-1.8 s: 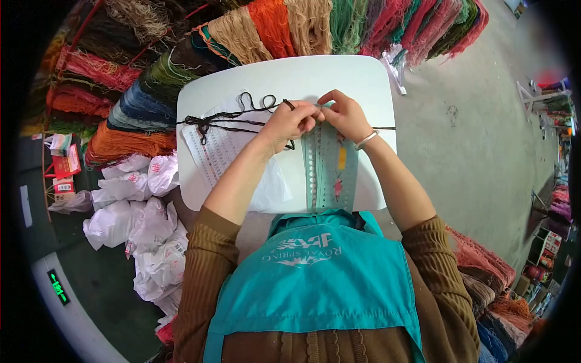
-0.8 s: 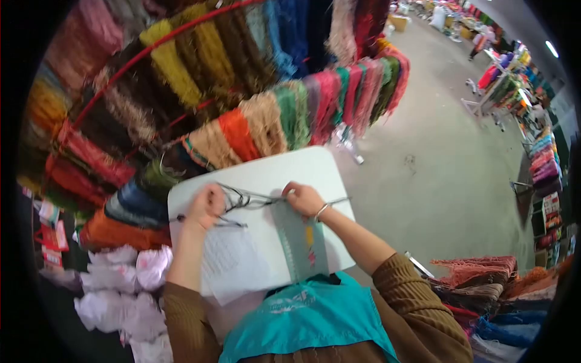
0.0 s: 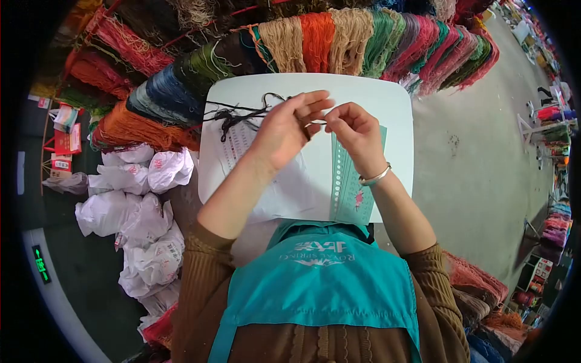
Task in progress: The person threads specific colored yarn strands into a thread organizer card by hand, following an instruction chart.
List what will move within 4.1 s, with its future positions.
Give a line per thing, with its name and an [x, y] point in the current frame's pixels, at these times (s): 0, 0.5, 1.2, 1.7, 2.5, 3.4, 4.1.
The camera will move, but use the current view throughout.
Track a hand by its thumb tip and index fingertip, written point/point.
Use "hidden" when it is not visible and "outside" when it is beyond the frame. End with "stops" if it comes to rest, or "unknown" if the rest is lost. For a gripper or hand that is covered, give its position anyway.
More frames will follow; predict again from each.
bunch of black yarn: [245, 113] [256, 114] [255, 116] [278, 117] [288, 117] stops
left hand: [300, 96]/[323, 96] [323, 114]/[354, 105] [330, 118]/[357, 109] [176, 96]/[173, 101] [128, 86]/[133, 82] [351, 124]/[354, 128] [363, 133]/[359, 132]
right hand: [332, 119]/[329, 118] [346, 124]/[345, 126] [351, 126]/[351, 127] [464, 91]/[462, 91] [551, 131]/[550, 121] [372, 126]/[371, 127] [376, 124]/[375, 125]

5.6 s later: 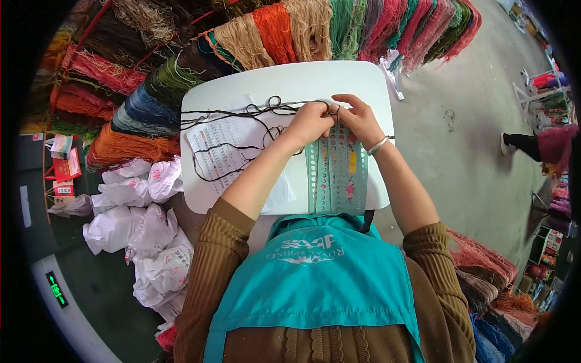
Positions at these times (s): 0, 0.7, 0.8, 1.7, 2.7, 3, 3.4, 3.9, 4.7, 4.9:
bunch of black yarn: [254, 113] [254, 113] [254, 113] [231, 113] [261, 117] [256, 112] stops
dark yarn strand: hidden hidden hidden hidden [247, 101] [422, 154] [542, 159] [545, 183] [448, 174] [445, 170]
left hand: [334, 117]/[334, 122] [149, 91]/[156, 90] [169, 95]/[182, 94] [271, 103]/[298, 91] [183, 77]/[191, 65] [143, 94]/[145, 92] [177, 94]/[182, 89] [349, 126]/[351, 123] [449, 163]/[454, 161] [446, 157]/[451, 154]
right hand: [337, 106]/[335, 109] [343, 113]/[338, 110] [341, 112]/[337, 108] [290, 110]/[287, 110] [284, 121]/[283, 126] unknown

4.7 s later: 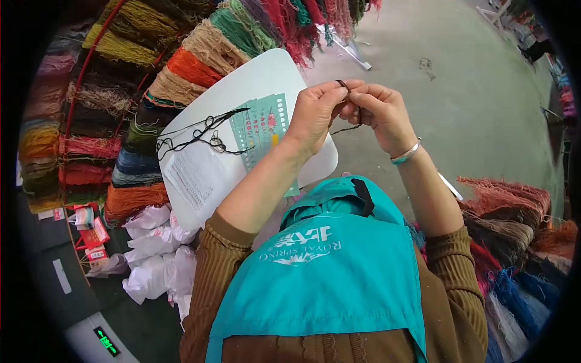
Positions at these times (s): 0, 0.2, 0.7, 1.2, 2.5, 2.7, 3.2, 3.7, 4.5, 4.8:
dark yarn strand: [352, 104] [347, 103] [362, 104] [372, 108] [365, 122] [374, 115] [422, 102] [385, 90] [234, 127] [245, 118]
left hand: [343, 91]/[358, 87] [334, 87]/[348, 82] [355, 89]/[365, 84] [363, 94]/[374, 90] [358, 103]/[362, 105] [333, 109]/[337, 113] [243, 257]/[242, 260] [159, 280]/[159, 277] [238, 124]/[239, 121] [242, 113]/[246, 117]
right hand: [357, 94]/[348, 93] [354, 91]/[344, 89] [368, 93]/[360, 92] [381, 99]/[376, 98] [375, 115]/[369, 111] [405, 90]/[397, 92] [483, 62]/[483, 65] [478, 22]/[472, 24] [243, 132]/[243, 130] [248, 117]/[250, 115]

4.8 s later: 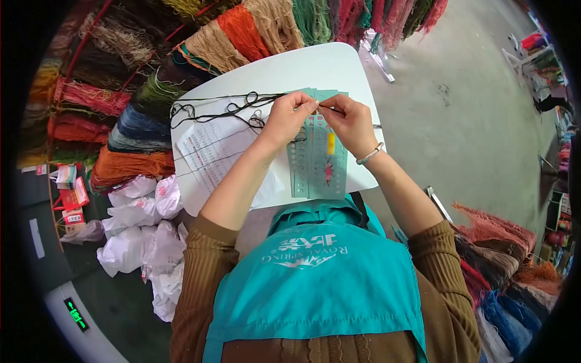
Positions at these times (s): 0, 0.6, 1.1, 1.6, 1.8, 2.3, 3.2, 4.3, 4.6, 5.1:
dark yarn strand: [318, 109] [317, 93] [320, 92] [312, 95] [318, 98] [219, 146] [115, 249] hidden hidden [136, 337]
left hand: [316, 103]/[316, 108] [314, 98]/[317, 96] [317, 95]/[319, 93] [308, 93]/[309, 98] [316, 97]/[320, 102] [315, 89]/[313, 93] [75, 275]/[75, 270] [154, 341]/[157, 339] [141, 347]/[144, 346] [148, 355]/[150, 354]
right hand: [323, 110]/[324, 107] [329, 95]/[330, 95] [330, 94]/[332, 94] [321, 97]/[326, 96] [318, 94]/[325, 93] [325, 84]/[323, 95] [320, 92]/[320, 89] [133, 281]/[134, 281] [124, 289]/[123, 290] [121, 312]/[123, 315]

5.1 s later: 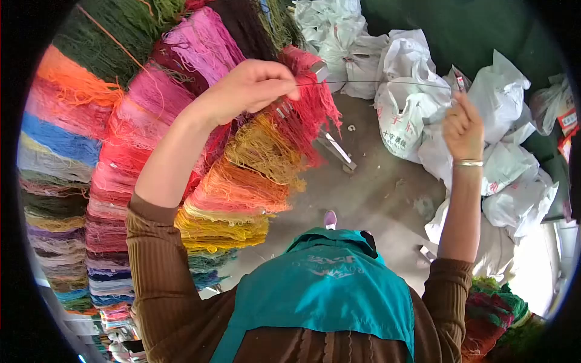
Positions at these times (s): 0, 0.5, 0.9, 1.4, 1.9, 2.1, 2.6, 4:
dark yarn strand: [381, 83] [326, 76] [253, 20] hidden hidden hidden hidden hidden
left hand: [293, 86]/[293, 96] [317, 84]/[320, 95] outside outside [202, 9]/[200, 1] [230, 45]/[231, 34] [281, 67]/[282, 69] outside
right hand: [461, 99]/[454, 98] [345, 74]/[341, 78] [290, 54]/[285, 62] [335, 49]/[337, 59] [269, 63]/[268, 61] [296, 66]/[290, 61] [371, 229]/[372, 222] outside

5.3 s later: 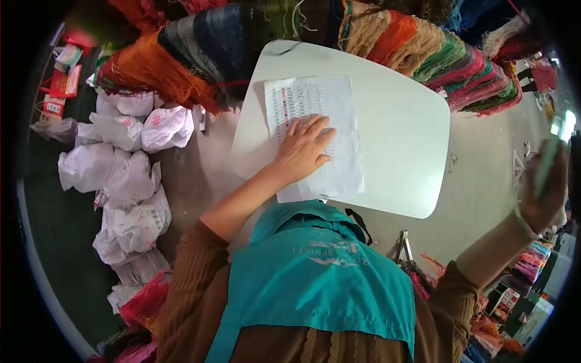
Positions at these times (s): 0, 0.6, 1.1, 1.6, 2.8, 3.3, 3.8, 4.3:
green thread organizer cards: [546, 168] [521, 111] [564, 206] [478, 147] [392, 157] [392, 158] [395, 159] [391, 151]
bunch of black yarn: hidden [383, 63] [465, 89] [409, 78] [343, 72] stops
white paper instruction chart: [314, 136] [314, 136] [314, 136] [314, 136] [301, 129] stops
left hand: [329, 156]/[334, 131] [341, 117]/[337, 75] [420, 86]/[412, 91] [371, 23]/[371, 31] [267, 111]/[276, 98] [273, 120]/[281, 108] [271, 121]/[282, 107] [273, 131]/[281, 115]
right hand: [557, 155]/[553, 134] [530, 165]/[533, 138] [545, 242]/[553, 229] [478, 180]/[477, 163] [393, 176]/[395, 173] [396, 178]/[395, 177] [398, 180]/[400, 181] [402, 175]/[415, 162]

